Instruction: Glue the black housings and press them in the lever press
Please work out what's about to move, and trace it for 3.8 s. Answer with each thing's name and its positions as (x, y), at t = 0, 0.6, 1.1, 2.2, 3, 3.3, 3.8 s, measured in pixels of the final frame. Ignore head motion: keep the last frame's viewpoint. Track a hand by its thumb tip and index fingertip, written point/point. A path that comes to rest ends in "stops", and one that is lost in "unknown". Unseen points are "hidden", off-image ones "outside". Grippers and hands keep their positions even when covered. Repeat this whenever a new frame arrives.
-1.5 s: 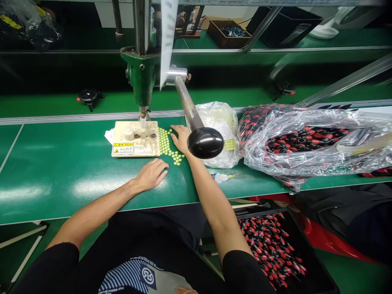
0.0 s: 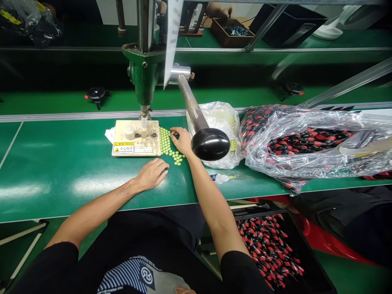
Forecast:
right hand: (171, 134)/(168, 130) (173, 135)/(170, 129) (172, 156)/(172, 152) (169, 156)/(167, 155) (170, 156)/(167, 153) (173, 154)/(171, 154) (175, 150)/(173, 147)

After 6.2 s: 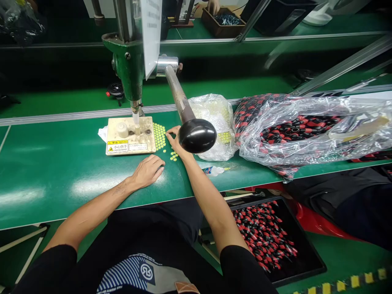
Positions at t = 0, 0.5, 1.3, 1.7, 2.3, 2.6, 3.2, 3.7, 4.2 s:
right hand: (167, 133)/(165, 134) (163, 152)/(166, 150) (169, 137)/(168, 138) (167, 136)/(166, 138) (169, 139)/(167, 138) (169, 140)/(168, 136) (168, 141)/(166, 139) (173, 145)/(171, 141) (170, 147)/(167, 143)

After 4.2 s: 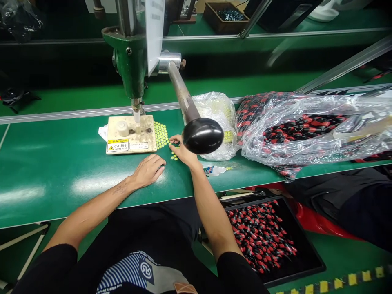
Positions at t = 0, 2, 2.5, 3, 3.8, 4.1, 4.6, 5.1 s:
black round housing with red tab: hidden hidden (163, 89) (145, 187) (138, 185) (139, 188) (139, 192) (141, 194)
white glue bottle with blue label: (216, 170) (216, 170) (216, 170) (216, 170) (192, 182) (189, 177) (213, 172) (189, 194)
left hand: (164, 167)/(165, 167) (163, 166)/(166, 165) (163, 168)/(165, 168) (140, 178)/(143, 172) (135, 179)/(135, 174) (139, 190)/(138, 179) (140, 193)/(141, 182) (143, 196)/(140, 181)

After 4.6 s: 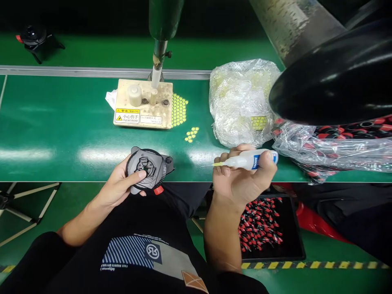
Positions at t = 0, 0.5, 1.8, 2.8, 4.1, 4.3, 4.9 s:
white glue bottle with blue label: (250, 160) (240, 190) (226, 185) (230, 192) (220, 193) (219, 194) (242, 163)
left hand: (149, 171)/(149, 160) (152, 175)/(149, 159) (152, 176)/(150, 158) (151, 178)/(149, 159) (155, 179)/(147, 162) (155, 178)/(149, 162) (153, 171)/(149, 157)
right hand: (267, 152)/(239, 155) (215, 177)/(213, 178) (200, 172)/(210, 169) (207, 178)/(207, 173) unknown

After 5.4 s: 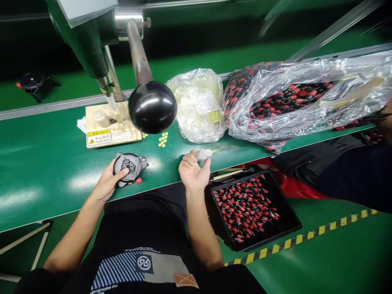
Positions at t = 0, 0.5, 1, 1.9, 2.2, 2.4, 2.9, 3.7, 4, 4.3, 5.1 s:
black round housing with red tab: (129, 168) (129, 169) (127, 175) (85, 130) (93, 112) (94, 115) (95, 116) (92, 113) (75, 115) (130, 136) (165, 57)
metal press lever with black knob: (145, 80) (145, 80) (145, 80) (145, 80) (145, 80) (145, 80) (147, 114) (137, 102) (138, 77) stops
left hand: (133, 168)/(130, 159) (131, 169)/(129, 159) (132, 179)/(128, 165) (94, 133)/(83, 117) (104, 115)/(99, 100) (103, 115)/(99, 101) (105, 117)/(101, 102) (102, 114)/(98, 101) (82, 118)/(79, 99) (122, 129)/(122, 111) (164, 53)/(158, 52)
right hand: (209, 153)/(192, 155) (164, 146)/(164, 148) (147, 170)/(152, 169) (151, 169)/(149, 171) (154, 161)/(153, 162) (163, 147)/(171, 122) (139, 145)/(129, 145) (131, 146)/(121, 130) (152, 159)/(153, 142) (164, 165)/(159, 168) (169, 165)/(163, 169)

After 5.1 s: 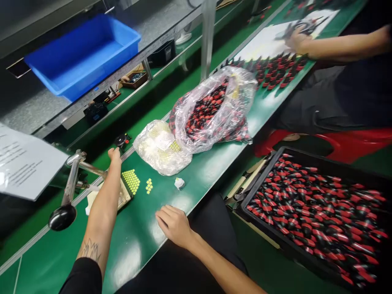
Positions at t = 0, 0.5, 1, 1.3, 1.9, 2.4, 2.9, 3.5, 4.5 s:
black round housing with red tab: (122, 141) (113, 150) (113, 150) (113, 150) (113, 150) (113, 150) hidden hidden hidden
black round housing with red tab: (72, 191) (72, 191) (81, 183) (68, 223) (77, 262) (130, 251) (135, 258) stops
white glue bottle with blue label: (179, 184) (179, 184) (180, 182) (181, 188) (153, 219) (157, 210) (140, 242) (120, 245) (119, 245)
left hand: (122, 139)/(120, 139) (86, 211)/(84, 205) (75, 184)/(71, 186) (67, 219)/(54, 226) (69, 257)/(73, 255) (115, 251)/(126, 242) (119, 256)/(130, 246) (120, 257)/(131, 250) (118, 255)/(130, 251)
right hand: (159, 214)/(159, 220) (181, 205)/(193, 193) (175, 190)/(186, 177) (173, 192)/(184, 184) (153, 220)/(156, 212) (163, 193)/(162, 205) (137, 239)/(148, 232) (132, 236)/(127, 228) (131, 237)/(126, 228)

